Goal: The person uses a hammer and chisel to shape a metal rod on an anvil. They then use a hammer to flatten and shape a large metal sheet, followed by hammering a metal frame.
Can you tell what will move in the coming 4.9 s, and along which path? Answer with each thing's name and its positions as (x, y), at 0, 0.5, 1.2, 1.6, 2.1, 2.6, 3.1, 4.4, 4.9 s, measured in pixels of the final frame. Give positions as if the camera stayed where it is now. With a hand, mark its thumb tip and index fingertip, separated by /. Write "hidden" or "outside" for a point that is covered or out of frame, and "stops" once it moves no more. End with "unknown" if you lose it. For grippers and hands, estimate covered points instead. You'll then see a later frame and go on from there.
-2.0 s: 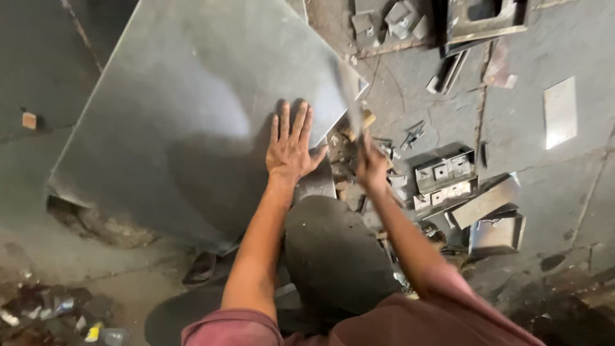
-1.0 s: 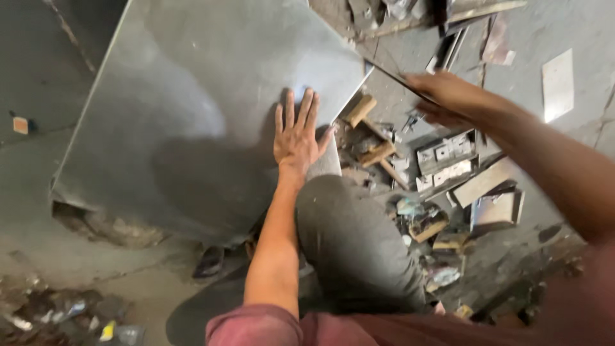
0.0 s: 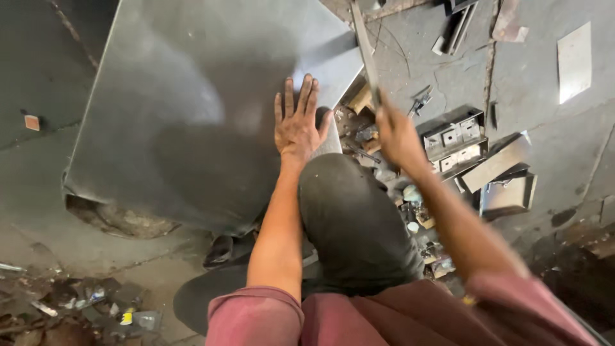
large sheet metal panel: (211, 101) (211, 101) (211, 101) (211, 101) (211, 101) (216, 134) (239, 130) (218, 160) (227, 180)
flat metal file: (365, 53) (373, 62) (375, 46) (347, 84) (377, 29) hidden hidden hidden hidden
left hand: (330, 112)/(314, 79) (329, 113)/(315, 81) (327, 113)/(314, 81) (326, 113)/(314, 82) (322, 107)/(311, 76) (324, 128)/(321, 104) (248, 199)/(254, 188) (245, 156)/(220, 141) unknown
right hand: (377, 94)/(379, 72) (384, 82)/(374, 87) (384, 59)/(382, 79) (361, 96)/(354, 112) (376, 41)/(363, 73) (352, 155)/(358, 142) (312, 194)/(298, 175) (294, 215)/(292, 211) (336, 10)/(341, 6)

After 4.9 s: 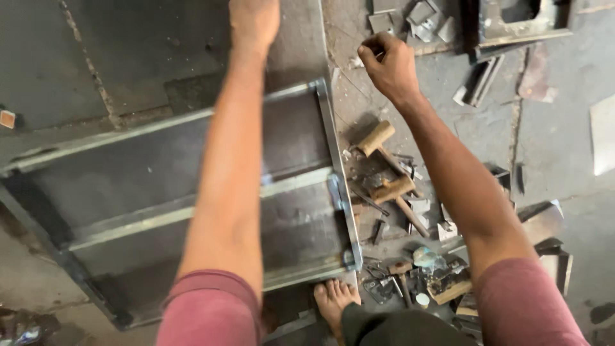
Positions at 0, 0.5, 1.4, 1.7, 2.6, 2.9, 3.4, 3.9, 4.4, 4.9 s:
rectangular steel bar: hidden outside (385, 97) (313, 161) (292, 156) (295, 179) stops
right hand: (353, 41)/(359, 38) outside (370, 100)/(364, 95) (405, 120)/(399, 113) (397, 171)/(400, 165) (393, 175)/(395, 170) (395, 199)/(397, 197) (364, 200)/(366, 195) (346, 163)/(344, 158) (382, 179)/(383, 177)

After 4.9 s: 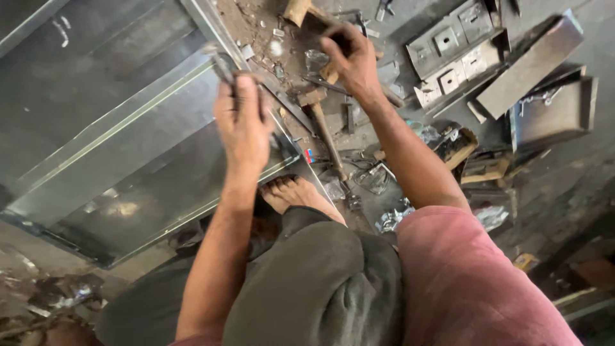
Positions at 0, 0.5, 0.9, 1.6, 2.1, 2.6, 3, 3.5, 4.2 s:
thin steel chisel: (227, 75) (172, 90) (151, 84) (185, 91) (174, 107) (159, 112) (142, 101) (153, 106) (162, 89)
wooden-handled iron hammer: (323, 127) (319, 122) (333, 131) (331, 120) (332, 121) (340, 122) (365, 102) (353, 116) (353, 116)
left hand: (244, 81)/(251, 79) (175, 88)/(167, 77) (150, 77)/(143, 73) (185, 90)/(193, 95) (170, 101)/(181, 104) (159, 107)/(170, 107) (150, 101)/(159, 100) (155, 101)/(134, 88) (177, 85)/(156, 73)
right hand: (322, 46)/(326, 45) (317, 149)/(329, 136) (333, 158)/(344, 150) (337, 138)/(343, 128) (337, 140)/(342, 131) (341, 141)/(350, 134) (360, 127)/(369, 122) (333, 222)/(332, 226) (316, 252)/(316, 254)

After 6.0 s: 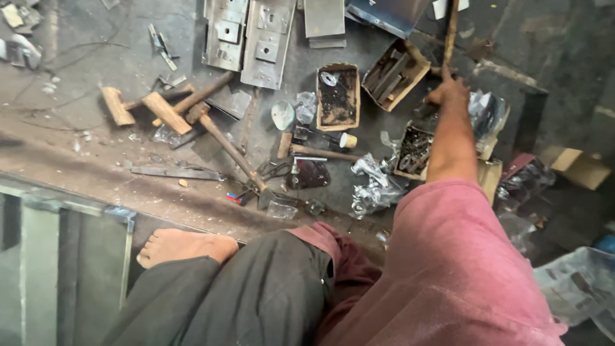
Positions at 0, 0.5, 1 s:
long hammer with yellowish handle: (450, 40) (442, 38) (434, 65)
right hand: (421, 100)/(443, 59) (422, 81)/(439, 57) (438, 87)/(447, 73)

